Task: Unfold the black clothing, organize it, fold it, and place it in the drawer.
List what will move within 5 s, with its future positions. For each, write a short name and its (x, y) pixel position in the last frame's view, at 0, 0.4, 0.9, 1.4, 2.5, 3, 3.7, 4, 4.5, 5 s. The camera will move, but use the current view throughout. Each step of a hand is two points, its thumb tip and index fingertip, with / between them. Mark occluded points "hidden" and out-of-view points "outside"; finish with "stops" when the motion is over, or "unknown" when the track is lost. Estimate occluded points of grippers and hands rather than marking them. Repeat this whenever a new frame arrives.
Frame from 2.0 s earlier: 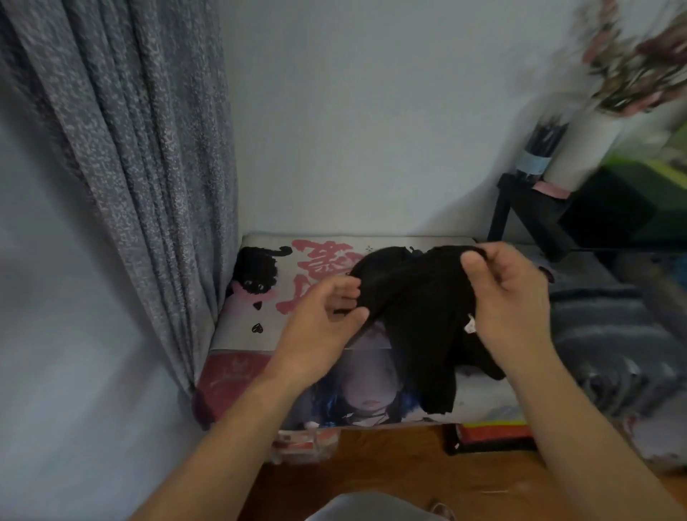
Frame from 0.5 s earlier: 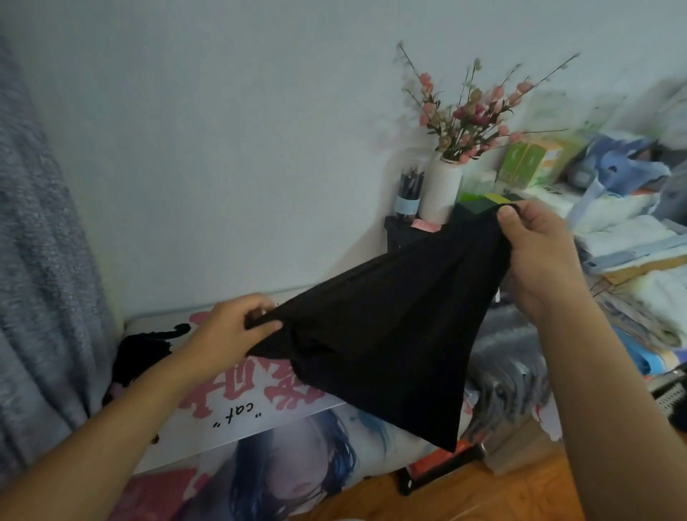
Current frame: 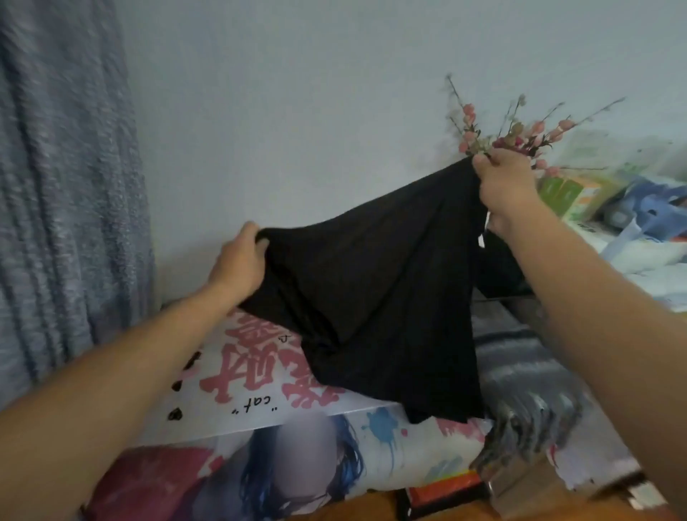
black garment: (384, 299) (385, 191) (354, 303) (404, 315) (507, 342) (502, 332) (481, 298) (465, 308) (447, 318) (479, 300)
left hand: (266, 237)/(262, 245) (225, 77)/(229, 75) (184, 326)/(193, 265) (342, 284)/(331, 246) (470, 262)/(477, 248) (456, 277)/(462, 256) (277, 335)/(295, 318) (310, 455)/(355, 398) (469, 456)/(427, 430) (505, 332)/(498, 284)
right hand: (484, 154)/(477, 173) outside/(579, 6) (433, 111)/(436, 131) (423, 141)/(414, 157) (535, 183)/(521, 199) (555, 163)/(539, 178) (574, 114)/(556, 121) (503, 134)/(493, 152) (473, 126)/(464, 144) (475, 143)/(466, 156)

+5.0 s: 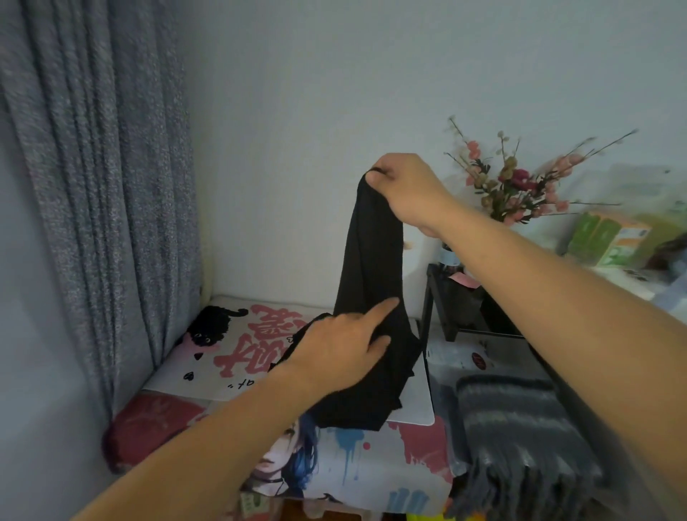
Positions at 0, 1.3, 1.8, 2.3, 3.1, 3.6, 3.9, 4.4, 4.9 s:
black garment: (370, 301) (365, 301) (376, 318) (370, 329) (365, 332) (370, 337) (371, 339) (372, 344) (370, 351)
left hand: (391, 334)/(396, 291) (286, 383)/(266, 376) (276, 428)/(310, 385) (289, 425)/(301, 394) (283, 457)/(298, 444) (296, 425)/(295, 378) (302, 419)/(305, 384) (333, 461)/(323, 458) (412, 496)/(422, 451)
right hand: (371, 171)/(368, 182) (428, 149)/(420, 160) (459, 173)/(450, 182) (446, 182)/(450, 190) (441, 190)/(438, 200) (443, 195)/(443, 205) (443, 193)/(442, 203) (444, 198)/(445, 207) (424, 190)/(422, 201)

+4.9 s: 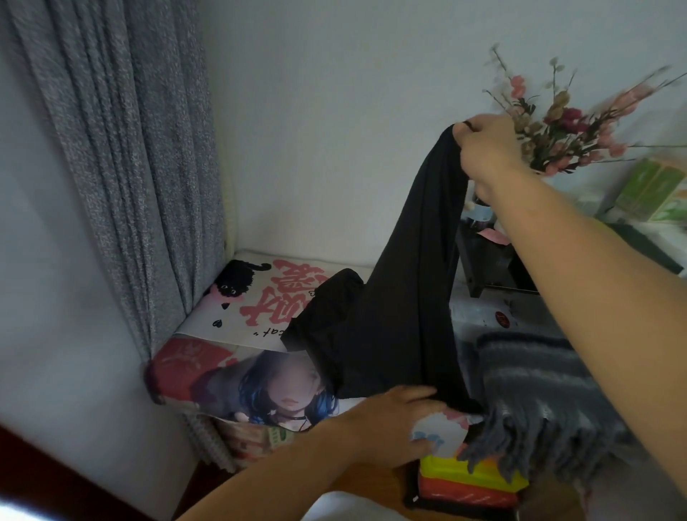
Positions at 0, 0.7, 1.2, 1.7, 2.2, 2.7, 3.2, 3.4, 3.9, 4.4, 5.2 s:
black garment: (395, 301) (407, 268) (397, 293) (392, 295) (385, 288) (379, 266) (385, 272) (390, 286) (372, 268) (391, 265) (343, 218)
left hand: (432, 437)/(444, 398) (403, 326)/(387, 316) (327, 378)/(328, 361) (328, 381)/(333, 382) (389, 417)/(402, 410) (401, 326)/(426, 268) (388, 371)/(401, 348) (347, 404)/(354, 392) (335, 361)/(358, 322) (384, 382)/(363, 383) (157, 96)/(139, 119)
right hand: (461, 127)/(459, 140) (458, 116)/(451, 132) (456, 137)/(454, 150) (454, 138)/(450, 143) (437, 134)/(428, 149) (400, 121)/(395, 139) (416, 123)/(409, 140) (453, 124)/(445, 137) (422, 120)/(416, 139) (441, 94)/(437, 107) (521, 49)/(507, 59)

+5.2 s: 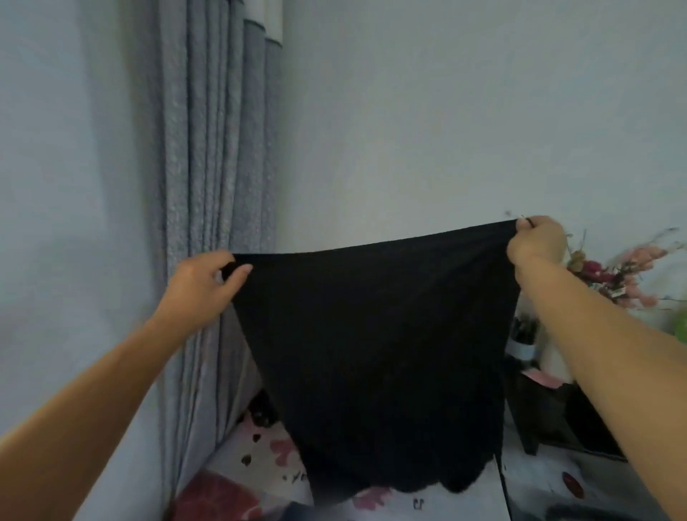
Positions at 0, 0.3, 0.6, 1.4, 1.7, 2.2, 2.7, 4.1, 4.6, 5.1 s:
black garment: (384, 360) (379, 216) (378, 209) (371, 247) (385, 261) (370, 441) (359, 509) (334, 450) outside (358, 467)
left hand: (248, 265)/(233, 281) (230, 21)/(217, 15) (222, 10)/outside (250, 85)/(236, 82) (272, 116)/(261, 108) (252, 473)/(258, 465) outside (94, 126)/(120, 128) (167, 246)/(177, 227) (223, 234)/(229, 235)
right hand: (529, 225)/(519, 229) (561, 51)/(560, 68) (598, 29)/(589, 41) (544, 103)/(543, 100) (549, 113)/(554, 114) (495, 488)/(484, 500) outside (683, 252)/(653, 237) (671, 336)/(628, 305) (570, 294)/(553, 278)

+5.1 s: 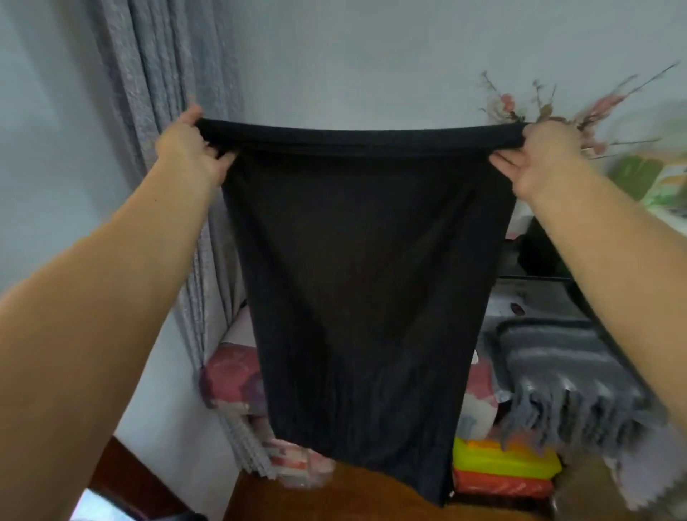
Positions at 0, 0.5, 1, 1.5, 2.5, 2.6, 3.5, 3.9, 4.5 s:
black garment: (363, 301) (343, 210) (333, 245) (337, 313) (339, 305) (338, 305) (337, 317) stops
left hand: (204, 110)/(209, 113) (263, 70)/(266, 69) (271, 159)/(272, 151) (252, 352)/(257, 354) (268, 328)/(269, 331) (267, 333)/(267, 333) (254, 366)/(247, 369) (264, 343)/(255, 351) (271, 335)/(271, 339)
right hand: (535, 135)/(522, 125) (446, 96)/(438, 88) (426, 174)/(420, 173) (410, 359)/(408, 360) (409, 332)/(406, 331) (408, 338)/(404, 339) (418, 378)/(428, 379) (380, 355)/(382, 362) (341, 357)/(335, 366)

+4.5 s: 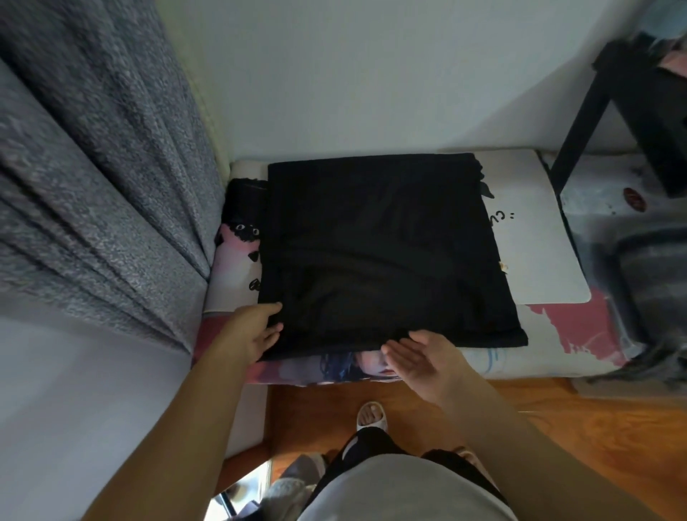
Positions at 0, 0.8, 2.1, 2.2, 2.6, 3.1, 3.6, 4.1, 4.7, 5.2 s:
black garment: (381, 255) (375, 257) (379, 260) (384, 269) (415, 350) outside outside outside (481, 95) (409, 273)
left hand: (282, 305)/(281, 305) (260, 323)/(264, 314) (274, 338)/(277, 339) (279, 354)/(281, 355) (304, 464)/(315, 460) unknown
right hand: (405, 335)/(393, 342) (512, 297)/(517, 295) (511, 322)/(509, 328) (523, 338)/(522, 339) (573, 425)/(569, 418) unknown

